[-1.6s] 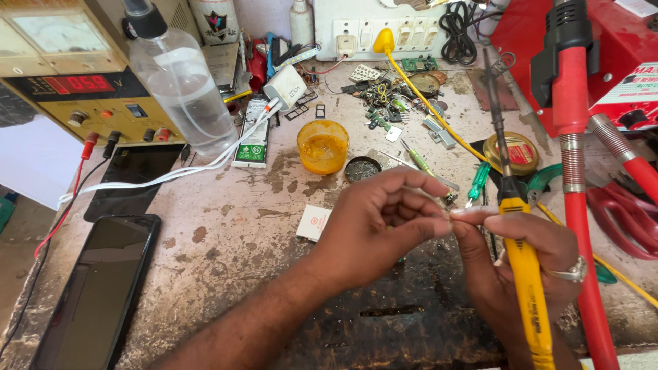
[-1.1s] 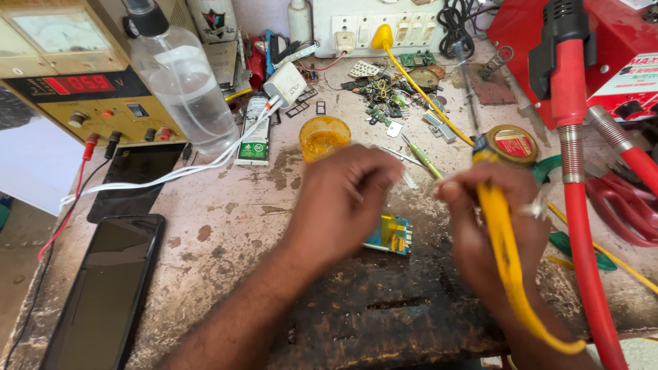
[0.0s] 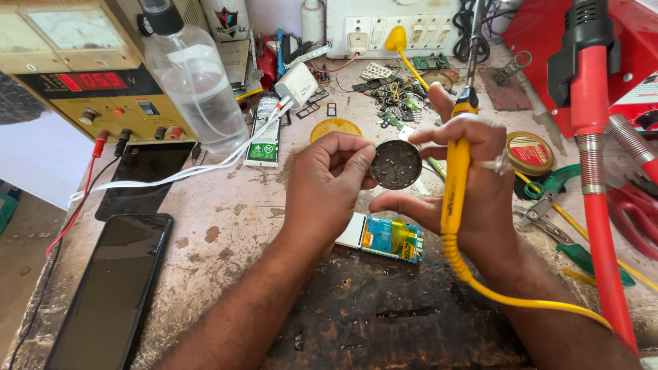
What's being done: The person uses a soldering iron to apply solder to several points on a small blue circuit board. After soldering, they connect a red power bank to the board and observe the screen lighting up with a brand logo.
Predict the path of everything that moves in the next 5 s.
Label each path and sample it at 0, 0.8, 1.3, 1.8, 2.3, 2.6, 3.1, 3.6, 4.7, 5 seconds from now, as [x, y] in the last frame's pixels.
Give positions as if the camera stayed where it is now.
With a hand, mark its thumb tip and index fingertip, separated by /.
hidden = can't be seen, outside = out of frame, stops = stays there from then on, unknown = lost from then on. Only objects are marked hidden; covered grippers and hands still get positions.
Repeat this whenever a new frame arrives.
yellow soldering iron: [459, 149] [485, 172] [491, 176] [483, 180] [485, 179] [484, 179] [484, 179] [480, 184] [464, 182] [452, 186]
small round tin of solder bits: [396, 164] [426, 183] [433, 191] [425, 197] [426, 196] [424, 197] [425, 196] [424, 197] [423, 184] [423, 198]
left hand: [371, 154]/[373, 153] [388, 167]/[391, 167] [405, 190]/[401, 181] [402, 188]/[399, 185] [402, 187]/[397, 184] [403, 184]/[398, 180] [401, 180]/[398, 178] [397, 191]/[393, 187] [391, 169]/[389, 165] [387, 170]/[389, 165]
right hand: [378, 204]/[440, 130] [409, 212]/[468, 157] [408, 215]/[474, 159] [402, 222]/[457, 164] [402, 221]/[465, 163] [403, 224]/[464, 164] [401, 223]/[464, 162] [403, 222]/[466, 168] [403, 207]/[446, 162] [409, 207]/[439, 168]

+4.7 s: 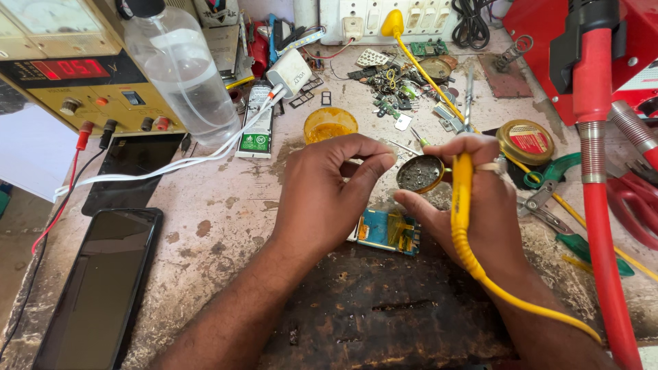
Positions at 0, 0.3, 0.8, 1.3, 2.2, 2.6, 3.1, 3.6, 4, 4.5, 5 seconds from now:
yellow soldering iron: [462, 173] [450, 176] [572, 231] [623, 198] [531, 196] [520, 195] stops
small round tin of solder bits: [421, 175] [421, 189] stops
left hand: [388, 159]/[386, 156] [384, 161]/[385, 156] [375, 172]/[380, 164] [370, 187]/[367, 182] [362, 218]/[363, 222] [363, 217]/[363, 217] [365, 218]/[360, 224] stops
right hand: [400, 198]/[444, 152] [407, 198]/[437, 158] [548, 221]/[574, 202] [628, 232]/[607, 223] [552, 178]/[546, 180] [543, 186]/[538, 189] [539, 188]/[534, 190] [547, 184]/[539, 190] [540, 186]/[537, 189] [543, 186]/[536, 188] [547, 184]/[539, 184]

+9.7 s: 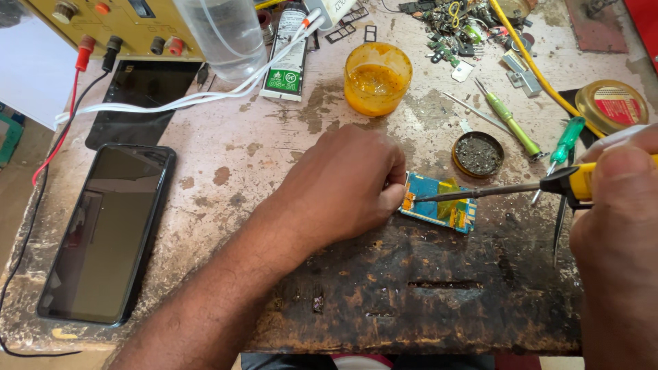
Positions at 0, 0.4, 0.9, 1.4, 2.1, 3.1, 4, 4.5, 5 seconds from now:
yellow soldering iron: [581, 182] [582, 181] [581, 185] [583, 184] [588, 183] [581, 186] [507, 144] [534, 140] [526, 145]
small round tin of solder bits: [477, 155] [477, 155] [477, 155] [477, 155] [477, 155] [477, 155] [472, 156] [453, 167] [449, 174]
left hand: [398, 189]/[392, 192] [396, 191]/[390, 194] [398, 194]/[394, 194] [400, 192]/[393, 195] [399, 192]/[393, 192] [397, 191]/[393, 192] [420, 152]/[408, 146] [432, 153]/[420, 151] [418, 160]/[405, 163]
right hand: [630, 171]/[603, 183] [619, 167]/[597, 177] [623, 176]/[599, 187] [627, 177]/[603, 189] [627, 175]/[598, 190] [619, 172]/[604, 177] [471, 182]/[497, 126] [440, 193]/[511, 120] [431, 202]/[488, 136]

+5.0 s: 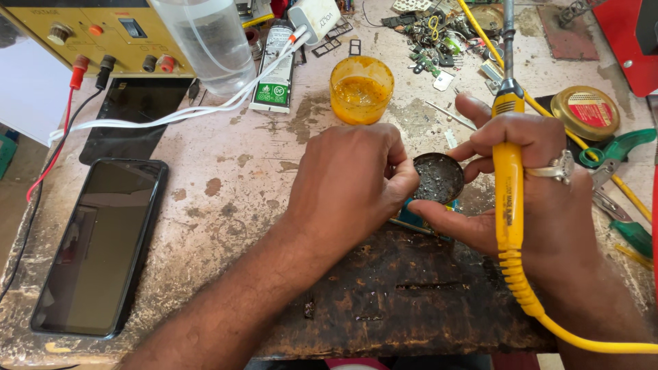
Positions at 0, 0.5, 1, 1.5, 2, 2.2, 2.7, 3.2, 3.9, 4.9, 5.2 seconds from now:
yellow soldering iron: [508, 149] [503, 155] [495, 161] [507, 154] [546, 146] [625, 141] [597, 189] [571, 189] [574, 191] stops
small round tin of solder bits: [436, 179] [432, 183] [429, 184] [433, 180] [450, 171] stops
left hand: [406, 166]/[393, 169] [410, 167]/[397, 170] [408, 168]/[395, 172] [409, 157]/[405, 154] [387, 185]/[399, 185] [393, 194]/[395, 192] [395, 195]/[397, 193] [393, 196]/[397, 193] [394, 196]/[393, 194] stops
right hand: [421, 206]/[471, 142] [416, 214]/[476, 141] [413, 219]/[465, 150] [415, 212]/[476, 139] [497, 143]/[528, 100] [541, 139]/[557, 102] [543, 152]/[560, 117] [545, 161]/[562, 129] [547, 172]/[565, 141] [550, 184]/[569, 155] [549, 186]/[569, 159]

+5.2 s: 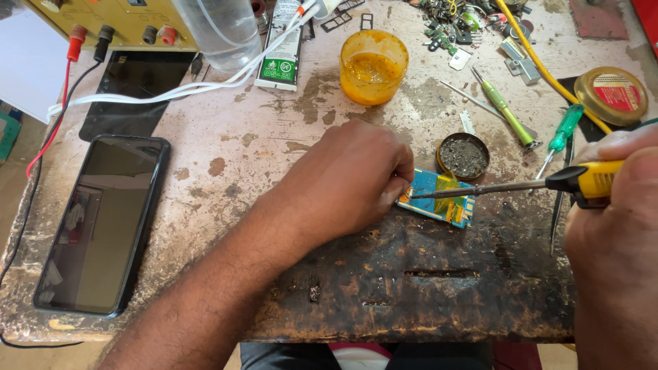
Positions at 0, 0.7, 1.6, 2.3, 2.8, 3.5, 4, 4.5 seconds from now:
yellow soldering iron: [593, 180] [599, 180] [623, 197] [624, 199] [618, 195] stops
left hand: [402, 185]/[401, 185] [325, 132]/[335, 126] [397, 206]/[419, 152] stops
right hand: [564, 174]/[587, 147] [569, 179]/[592, 154] [566, 185]/[588, 162] [562, 187]/[587, 166] [568, 190]/[591, 170] [567, 192]/[590, 174] [568, 194]/[594, 178] [571, 195]/[595, 181]

